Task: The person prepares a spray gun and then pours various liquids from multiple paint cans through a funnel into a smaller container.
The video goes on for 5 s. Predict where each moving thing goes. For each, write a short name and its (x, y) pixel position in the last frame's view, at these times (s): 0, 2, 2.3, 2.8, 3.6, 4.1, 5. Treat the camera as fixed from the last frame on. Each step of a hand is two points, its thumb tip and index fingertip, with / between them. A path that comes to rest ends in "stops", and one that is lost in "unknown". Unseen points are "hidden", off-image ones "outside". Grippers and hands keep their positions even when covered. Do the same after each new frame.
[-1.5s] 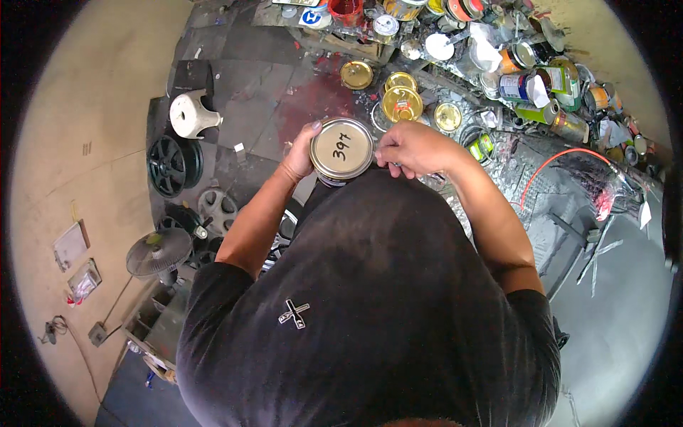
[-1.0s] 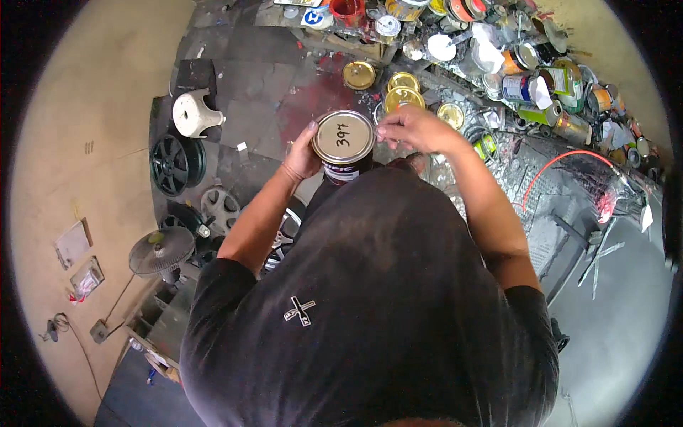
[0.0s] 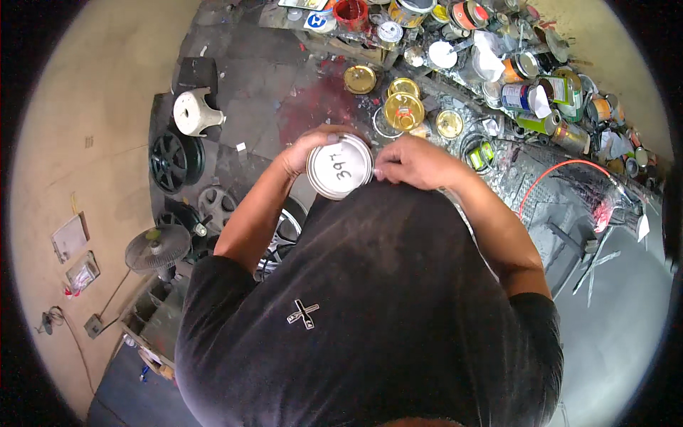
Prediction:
dark red paint can: (340, 169) (332, 157) (333, 156) (340, 155) (350, 136) (366, 134) (383, 166)
metal lid marked 397: (339, 167) (322, 145) (331, 140) (342, 147) (350, 124) (352, 121) (371, 164)
small metal prying tool: (376, 173) (351, 148) (363, 158) (387, 168) (418, 185) (452, 143) hidden
left hand: (335, 140)/(363, 139) (303, 127)/(329, 128) (313, 131)/(333, 133) (324, 134)/(343, 123) (330, 113)/(352, 111) (330, 111)/(353, 110) (354, 162)/(361, 148)
right hand: (379, 171)/(386, 173) (354, 147)/(359, 154) (357, 154)/(369, 160) (366, 162)/(381, 171) (367, 148)/(377, 157) (456, 121)/(450, 127) (450, 137)/(453, 108)

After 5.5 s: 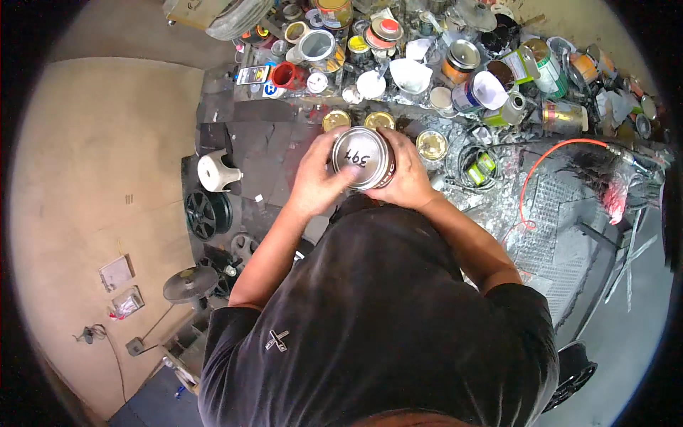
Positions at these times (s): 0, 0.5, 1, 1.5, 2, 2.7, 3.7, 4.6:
dark red paint can: (368, 160) (363, 171) (353, 195) (345, 205) (336, 210) (342, 203) (315, 156) (283, 111)
metal lid marked 397: (360, 158) (353, 169) (341, 195) (332, 207) (318, 213) (322, 206) (283, 159) (224, 92)
left hand: (359, 168)/(345, 130) (371, 178)/(358, 140) (349, 218)/(347, 168) (340, 228)/(328, 184) (329, 230)/(314, 193) (336, 219)/(329, 181) (295, 181)/(291, 137) (214, 98)/(242, 65)
right hand: (365, 188)/(382, 129) (356, 189)/(368, 145) (351, 202)/(346, 164) (346, 212)/(333, 176) (337, 221)/(320, 184) (344, 216)/(334, 172) (314, 179)/(311, 130) (269, 139)/(304, 88)

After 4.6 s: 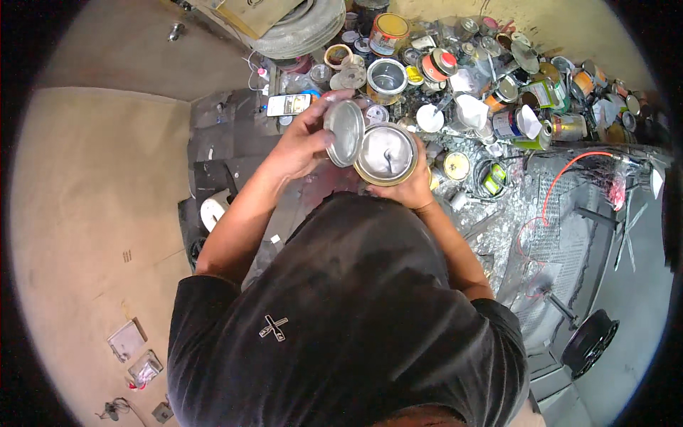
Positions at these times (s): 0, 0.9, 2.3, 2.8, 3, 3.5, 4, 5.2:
dark red paint can: (385, 156) (418, 80) (432, 75) (421, 69) (422, 66) (424, 68) (411, 172) (364, 154)
metal lid marked 397: (344, 133) (299, 174) (423, 59) (422, 53) (433, 46) (446, 52) (418, 167) (364, 152)
left hand: (341, 142)/(357, 98) (272, 170)/(305, 150) (420, 88)/(443, 54) (366, 28)/(368, 22) (358, 79)/(359, 69) (364, 105)/(363, 90) (387, 207)/(376, 175) (320, 260)/(309, 244)
right hand: (370, 188)/(408, 131) (412, 103)/(436, 63) (406, 97)/(444, 59) (404, 87)/(446, 53) (412, 78)/(441, 53) (429, 91)/(436, 62) (406, 198)/(425, 160) (358, 165)/(376, 150)

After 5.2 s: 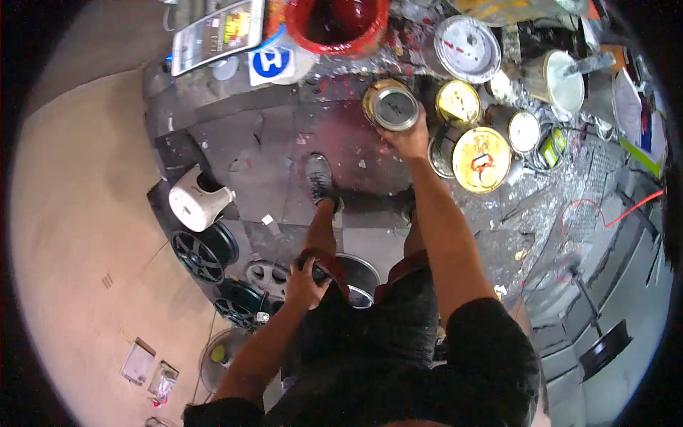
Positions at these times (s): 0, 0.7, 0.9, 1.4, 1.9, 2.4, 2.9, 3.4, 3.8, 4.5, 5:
large green can with gold top: (479, 159) (476, 155) (471, 158) (531, 258) (616, 383) hidden hidden hidden hidden hidden hidden
small yellow spout cap: (488, 178) hidden hidden hidden (581, 201) (579, 78) hidden hidden hidden hidden hidden
left hand: (329, 282)/(311, 256) (343, 273)/(328, 251) (343, 291)/(345, 276) (424, 313)/(432, 286) (537, 372)/(616, 255) (663, 252)/(625, 122) unknown
right hand: (382, 129)/(413, 101) (472, 155)/(479, 165) (468, 149)/(468, 155) (513, 253)/(513, 244) (610, 364)/(620, 353) unknown

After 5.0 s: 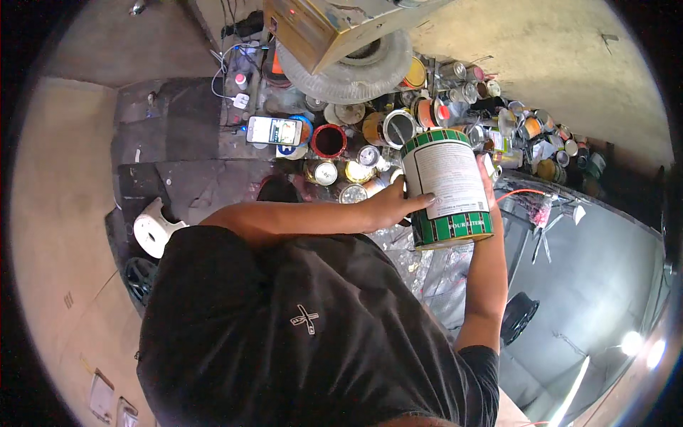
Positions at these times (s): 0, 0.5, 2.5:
large green can with gold top: (446, 190) (449, 189) (431, 189)
left hand: (432, 198)/(414, 181) (433, 201)/(416, 178) (403, 181)/(408, 179)

